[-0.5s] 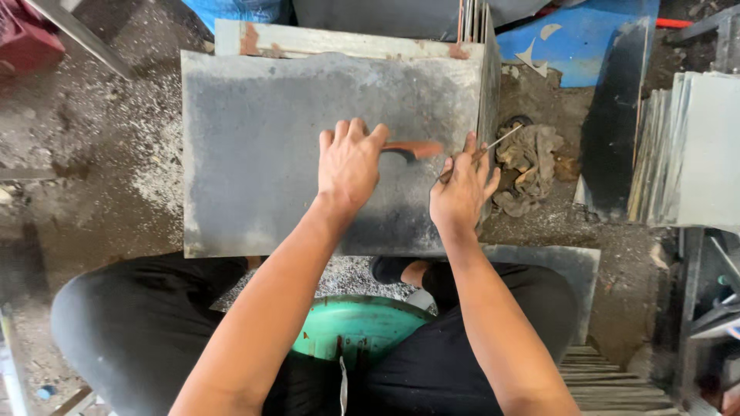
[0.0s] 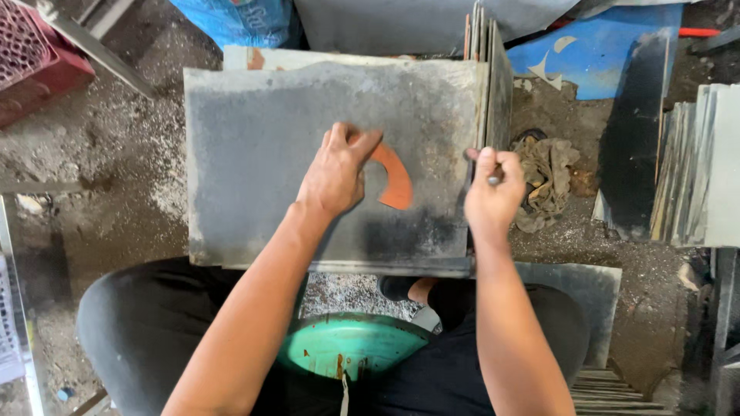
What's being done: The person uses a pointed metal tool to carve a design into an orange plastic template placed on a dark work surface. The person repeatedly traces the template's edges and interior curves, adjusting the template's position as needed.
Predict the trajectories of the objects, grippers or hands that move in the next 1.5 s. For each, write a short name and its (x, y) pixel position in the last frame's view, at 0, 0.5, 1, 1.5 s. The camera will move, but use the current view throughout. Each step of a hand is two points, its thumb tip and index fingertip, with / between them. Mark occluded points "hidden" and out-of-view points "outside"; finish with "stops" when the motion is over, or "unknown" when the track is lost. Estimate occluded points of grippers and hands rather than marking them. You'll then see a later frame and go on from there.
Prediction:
orange curved plastic template: (393, 170) (432, 109) (435, 95) (433, 98)
pointed metal scribing tool: (495, 176) (477, 123) (473, 112) (470, 117)
left hand: (355, 174)/(376, 140) (422, 156)/(422, 108) (418, 138)/(418, 74) (412, 154)/(417, 80)
right hand: (482, 149)/(481, 163) (427, 176)/(444, 130) (423, 160)/(440, 124) (420, 162)/(436, 131)

